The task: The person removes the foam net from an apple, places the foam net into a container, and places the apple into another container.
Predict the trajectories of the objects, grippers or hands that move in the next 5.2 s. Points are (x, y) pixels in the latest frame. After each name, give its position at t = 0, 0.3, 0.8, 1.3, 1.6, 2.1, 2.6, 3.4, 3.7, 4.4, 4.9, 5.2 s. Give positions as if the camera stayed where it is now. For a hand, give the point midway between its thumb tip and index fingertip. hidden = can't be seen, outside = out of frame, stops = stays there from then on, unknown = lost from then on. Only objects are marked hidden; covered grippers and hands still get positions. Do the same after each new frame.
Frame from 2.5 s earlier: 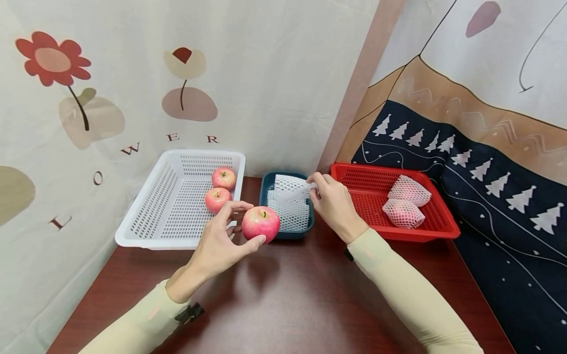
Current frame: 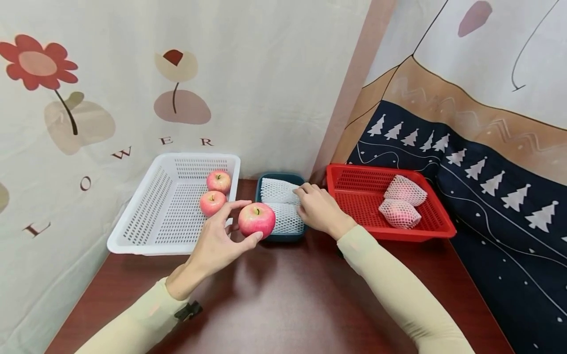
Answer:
red apple: (257, 220) (255, 219) (250, 215) (243, 211) (239, 206) (231, 201) (218, 195) (201, 187) (195, 182) (188, 177) (188, 178) (189, 183)
left hand: (247, 220) (246, 217) (241, 214) (236, 210) (230, 207) (223, 200) (210, 193) (194, 185) (188, 179) (179, 176) (178, 178) (179, 184)
right hand: (288, 199) (288, 202) (290, 210) (296, 215) (298, 218) (298, 223) (300, 226) (312, 222) (318, 220) (327, 215) (330, 212) (334, 211)

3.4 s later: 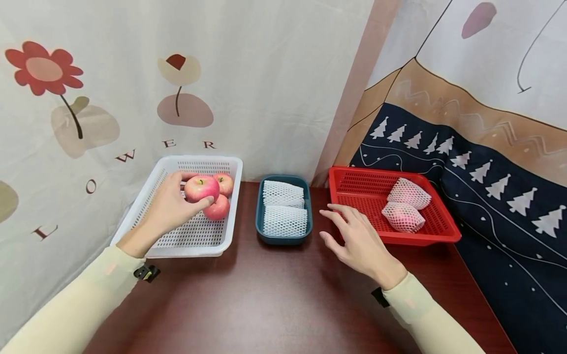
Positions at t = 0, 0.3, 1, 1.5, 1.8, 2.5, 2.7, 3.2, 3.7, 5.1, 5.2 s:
red apple: (202, 190) (197, 185) (189, 180) (190, 181) (190, 185) (191, 192) stops
left hand: (196, 188) (190, 182) (182, 178) (181, 180) (181, 186) (181, 192) (182, 190) (184, 181) (203, 186) (253, 218) (254, 219)
right hand: (314, 225) (320, 223) (329, 218) (332, 215) (336, 214) (343, 211) (345, 209) (348, 208) (351, 208) (360, 202) (361, 203)

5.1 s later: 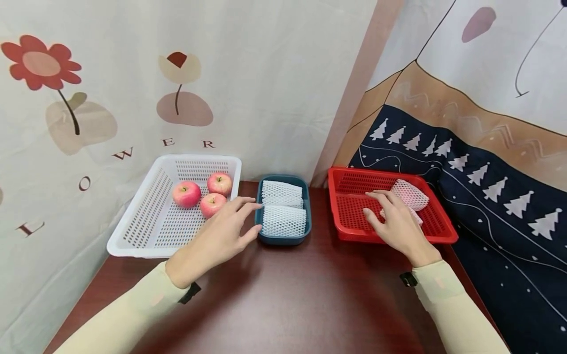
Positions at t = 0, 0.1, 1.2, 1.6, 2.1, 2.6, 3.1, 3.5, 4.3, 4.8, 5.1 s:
left hand: (252, 217) (254, 218) (271, 227) (272, 229) (278, 228) (288, 228) (297, 227) (302, 227) (312, 226) (319, 226) (324, 226)
right hand: (360, 203) (360, 203) (369, 198) (371, 197) (377, 197) (383, 200) (385, 204) (386, 206) (387, 213) stops

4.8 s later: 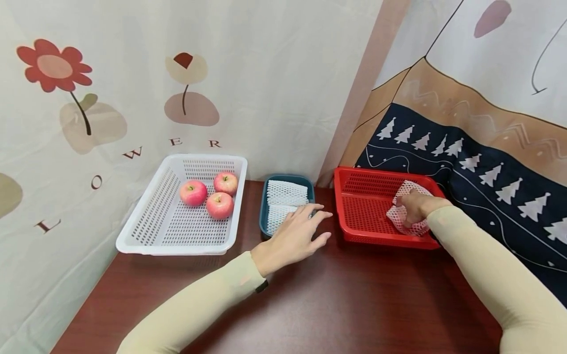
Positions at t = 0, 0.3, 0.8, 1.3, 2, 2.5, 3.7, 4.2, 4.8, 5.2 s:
apple wrapped in foam net: (408, 220) (407, 221) (405, 220) (405, 221) (406, 221) (404, 220) (390, 213) (383, 210) (379, 210) (375, 208)
left hand: (323, 226) (328, 226) (337, 224) (341, 221) (340, 220) (340, 221) (340, 222) (341, 223) (341, 223) (336, 221)
right hand: (396, 218) (395, 217) (393, 218) (391, 220) (391, 220) (389, 219) (374, 210) (368, 209) (366, 208) (363, 207)

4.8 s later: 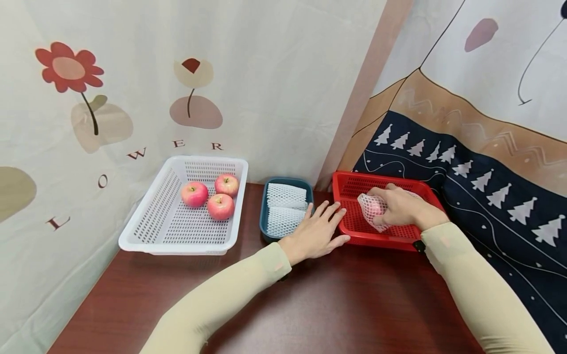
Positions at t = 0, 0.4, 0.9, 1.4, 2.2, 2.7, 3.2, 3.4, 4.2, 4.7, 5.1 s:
apple wrapped in foam net: (376, 211) (372, 209) (368, 208) (363, 207) (355, 212) (347, 218) (338, 227) (333, 233) (317, 250) (308, 260) (304, 266)
left hand: (339, 224) (335, 222) (323, 219) (315, 217) (304, 224) (297, 226) (291, 226) (287, 228) (277, 235) (277, 239) (276, 242)
right hand: (363, 210) (360, 209) (357, 209) (352, 208) (345, 214) (336, 221) (328, 231) (322, 237) (309, 251) (301, 262) (298, 266)

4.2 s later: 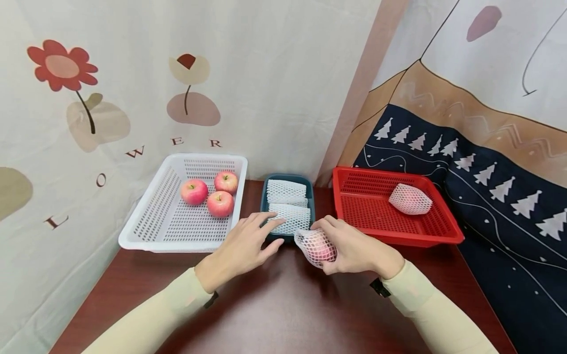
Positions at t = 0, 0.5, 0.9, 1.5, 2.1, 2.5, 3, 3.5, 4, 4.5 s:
apple wrapped in foam net: (316, 247) (308, 257) (304, 263) (303, 264) (303, 264) (303, 264) (304, 264) (304, 256) (302, 252) (297, 251)
left hand: (276, 232) (276, 236) (275, 239) (273, 247) (273, 253) (273, 258) (272, 257) (272, 254) (272, 247) (276, 246)
right hand: (308, 248) (301, 259) (298, 263) (295, 264) (295, 265) (294, 265) (295, 265) (294, 259) (293, 256) (293, 254)

